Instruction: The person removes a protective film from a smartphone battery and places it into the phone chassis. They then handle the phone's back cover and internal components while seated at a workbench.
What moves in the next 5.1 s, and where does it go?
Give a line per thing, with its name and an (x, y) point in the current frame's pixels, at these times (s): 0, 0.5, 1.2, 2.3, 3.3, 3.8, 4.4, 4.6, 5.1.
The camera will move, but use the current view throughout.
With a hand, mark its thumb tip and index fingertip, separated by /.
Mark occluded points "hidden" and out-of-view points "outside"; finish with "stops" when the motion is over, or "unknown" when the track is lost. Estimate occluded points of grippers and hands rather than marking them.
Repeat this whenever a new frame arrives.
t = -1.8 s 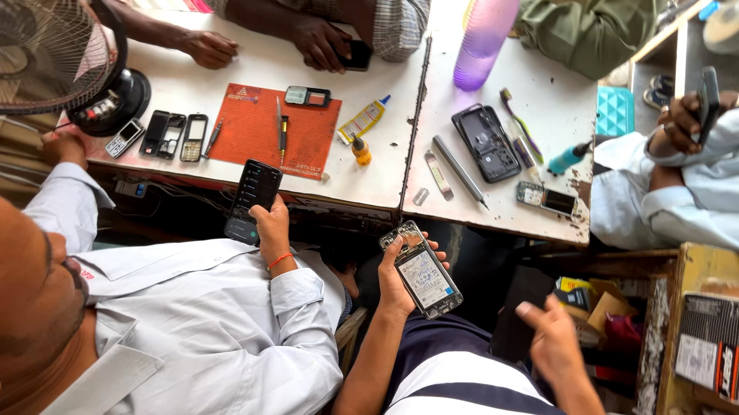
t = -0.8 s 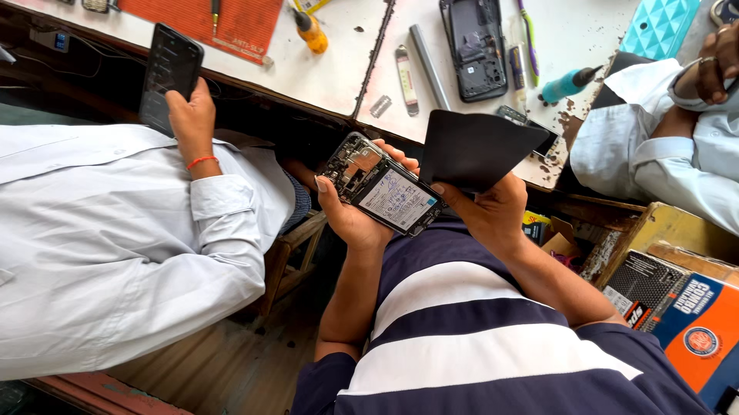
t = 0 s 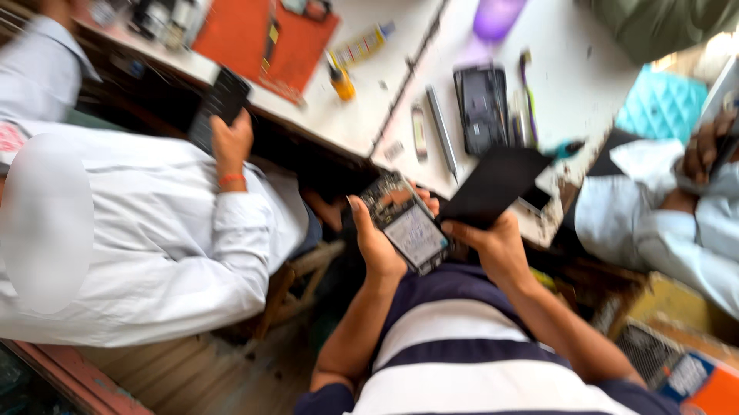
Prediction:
opened smartphone with exposed battery: (404, 224) (398, 232) (396, 233) (390, 238) (351, 244) (354, 247) (350, 255) (351, 255) (379, 260)
black and yellow plastic sheet: (494, 187) (454, 197) (467, 197) (451, 203) (399, 196) (405, 200) (400, 206) (398, 204) (446, 206)
left hand: (348, 205)/(409, 189) (347, 189)/(404, 182) (344, 201)/(398, 194) (334, 207)/(388, 200) (291, 224)/(340, 207) (295, 224)/(346, 207) (290, 235)/(339, 216) (289, 237)/(338, 214) (323, 235)/(375, 220)
right hand: (446, 232)/(448, 217) (435, 233)/(436, 227) (437, 239)/(436, 240) (454, 217)/(450, 202) (450, 160)/(431, 147) (451, 128)/(424, 118) outside (474, 122)/(453, 91) (433, 258)/(431, 246)

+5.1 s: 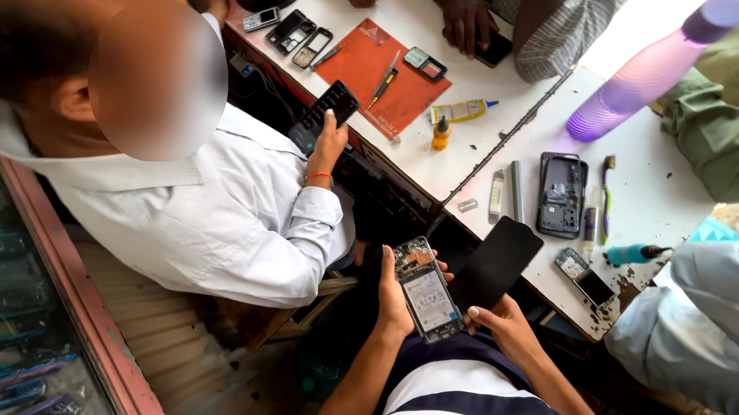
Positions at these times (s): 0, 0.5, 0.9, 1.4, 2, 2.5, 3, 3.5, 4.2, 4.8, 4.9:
opened smartphone with exposed battery: (426, 290) (445, 318) (446, 321) (451, 323) (451, 319) (447, 317) (448, 321) (450, 321) (454, 317) stops
black and yellow plastic sheet: (497, 264) (515, 307) (513, 311) (515, 313) (515, 317) (498, 302) (498, 300) (504, 302) (509, 302) (510, 308) (511, 301)
left hand: (382, 251)/(432, 254) (414, 269)/(441, 263) (419, 269)/(438, 268) (453, 267)/(459, 273) (452, 267)/(455, 270) (447, 261)/(450, 264) (446, 264)/(451, 268) (451, 266)/(454, 271) (453, 265)/(458, 266) (461, 268)/(463, 273) (461, 266)/(462, 270)
right hand: (472, 308)/(470, 297) (475, 336)/(474, 334) (476, 338)/(477, 339) (479, 340)/(482, 342) (481, 337)/(486, 345) (471, 323)/(480, 337) (471, 325)/(484, 344) (473, 332)/(478, 344) (477, 329)/(478, 327) (484, 341)/(490, 349) (481, 336)/(488, 346)

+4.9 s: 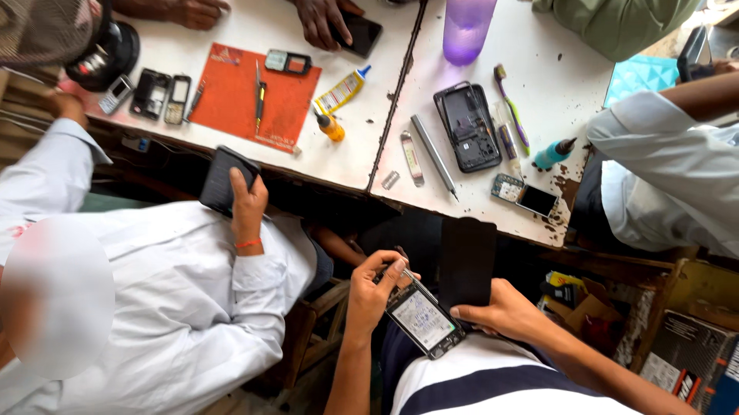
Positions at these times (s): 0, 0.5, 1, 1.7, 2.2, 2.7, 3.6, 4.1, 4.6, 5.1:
opened smartphone with exposed battery: (419, 314) (417, 308) (418, 307) (386, 297) (375, 292) (376, 297) (359, 304) (352, 304) (356, 303) (381, 293)
black and yellow plastic sheet: (468, 264) (492, 277) (502, 281) (398, 234) (385, 229) (386, 236) (359, 241) (359, 242) (375, 242) (413, 237)
left hand: (402, 261)/(406, 262) (398, 271)/(400, 267) (401, 269)/(403, 267) (343, 259)/(347, 257) (335, 258)/(339, 257) (335, 261)/(339, 260) (314, 275)/(319, 272) (314, 269)/(319, 268) (325, 254)/(328, 254) (352, 245)/(355, 245)
right hand: (454, 312)/(464, 317) (455, 311)/(453, 304) (458, 308)/(459, 302) (347, 97)/(344, 87) (279, 53)/(275, 50) (295, 56)/(290, 52) outside (249, 25)/(257, 17) (358, 104)/(364, 87) (508, 179)/(485, 169)

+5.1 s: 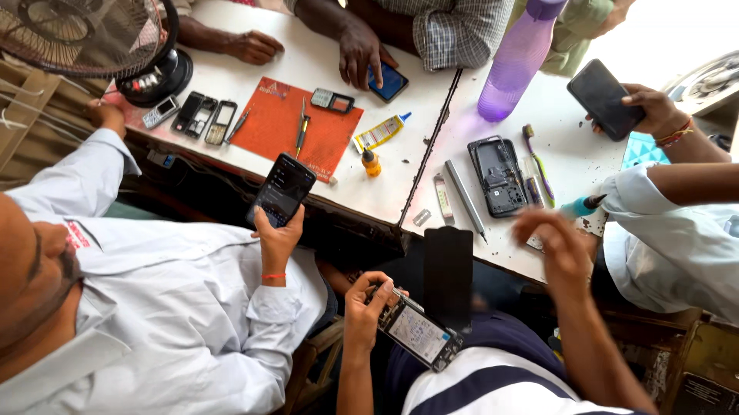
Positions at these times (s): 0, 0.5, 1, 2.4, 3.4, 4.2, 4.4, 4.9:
opened smartphone with exposed battery: (416, 330) (469, 328) (488, 323) (500, 348) (518, 379) (527, 382) stops
black and yellow plastic sheet: (448, 278) (520, 285) (584, 329) (634, 402) (658, 409) outside outside (655, 393)
left hand: (390, 282)/(392, 281) (456, 274)/(456, 274) (480, 290)/(478, 284) (508, 358)/(520, 333) (530, 400)/(550, 367) (544, 401)/(559, 370) (545, 403)/(560, 370) (546, 399)/(560, 364)
right hand: (541, 232)/(516, 221) (499, 323)/(499, 319) (524, 334)/(518, 324) (557, 377)/(542, 355) (563, 387)/(552, 368) (575, 385)/(559, 365) (577, 384)/(559, 364) (595, 380)/(563, 359)

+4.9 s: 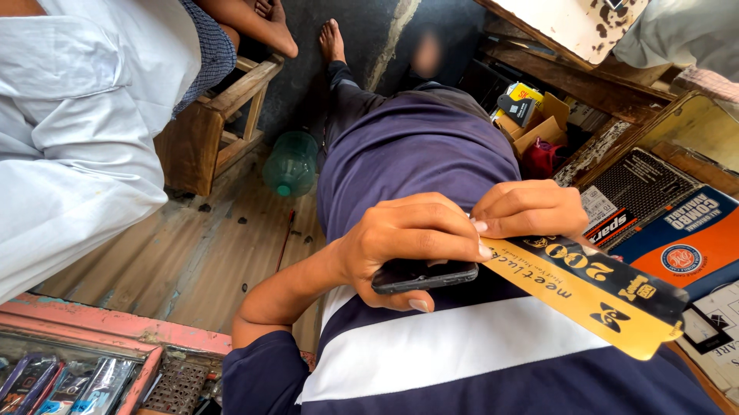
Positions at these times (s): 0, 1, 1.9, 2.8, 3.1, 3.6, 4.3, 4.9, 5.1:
opened smartphone with exposed battery: (424, 274) (412, 264) (417, 257) (426, 250) (430, 244) (405, 185) (399, 184) (416, 206) (419, 213)
black and yellow plastic sheet: (583, 290) (574, 299) (593, 271) (580, 289) (577, 291) (552, 149) (528, 148) (538, 224) (538, 234)
left hand: (434, 313)/(474, 256) (418, 294)/(462, 242) (422, 289)/(469, 238) (435, 284)/(472, 231) (439, 274)/(469, 226) (408, 169)/(444, 157) (397, 146)/(444, 142) (418, 215)/(457, 188) (425, 226)/(459, 194)
right hand: (514, 261)/(484, 227) (501, 253)/(490, 228) (506, 250)/(489, 221) (515, 255)/(483, 223) (489, 252)/(485, 218) (474, 178)/(472, 159) (453, 181)/(455, 166) (474, 220)/(468, 195) (477, 230)/(470, 202)

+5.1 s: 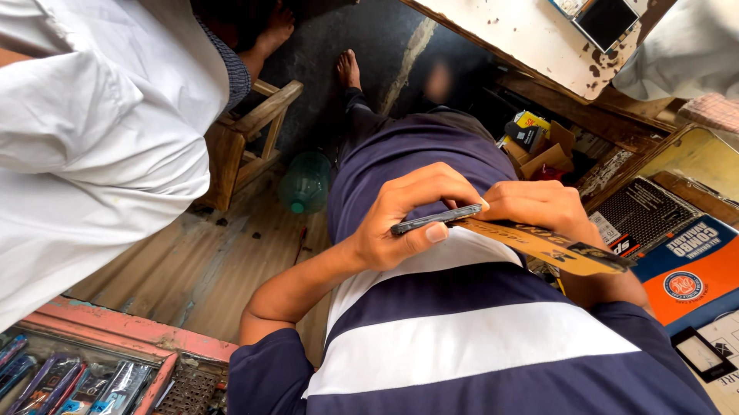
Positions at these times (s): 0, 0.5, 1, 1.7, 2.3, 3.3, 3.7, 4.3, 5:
opened smartphone with exposed battery: (436, 219) (441, 251) (408, 199) (394, 178) (391, 169) (464, 142) (422, 141) (435, 124) (447, 123)
black and yellow plastic sheet: (545, 244) (549, 281) (509, 184) (498, 156) (481, 132) (608, 87) (629, 153) (571, 183) (514, 201)
left hand: (442, 230)/(473, 204) (446, 265)/(476, 230) (400, 161)/(441, 161) (364, 122)/(414, 127) (355, 109)/(412, 117) (389, 166)/(397, 117) (424, 136)/(407, 91) (426, 122)/(398, 86) (441, 126)/(401, 61)
right hand: (488, 240)/(482, 213) (482, 256)/(480, 231) (449, 217)/(449, 198) (440, 202)/(437, 180) (448, 188)/(446, 188) (539, 133)/(535, 104) (518, 161)/(527, 167) (518, 166)/(534, 159) (500, 165)/(519, 145)

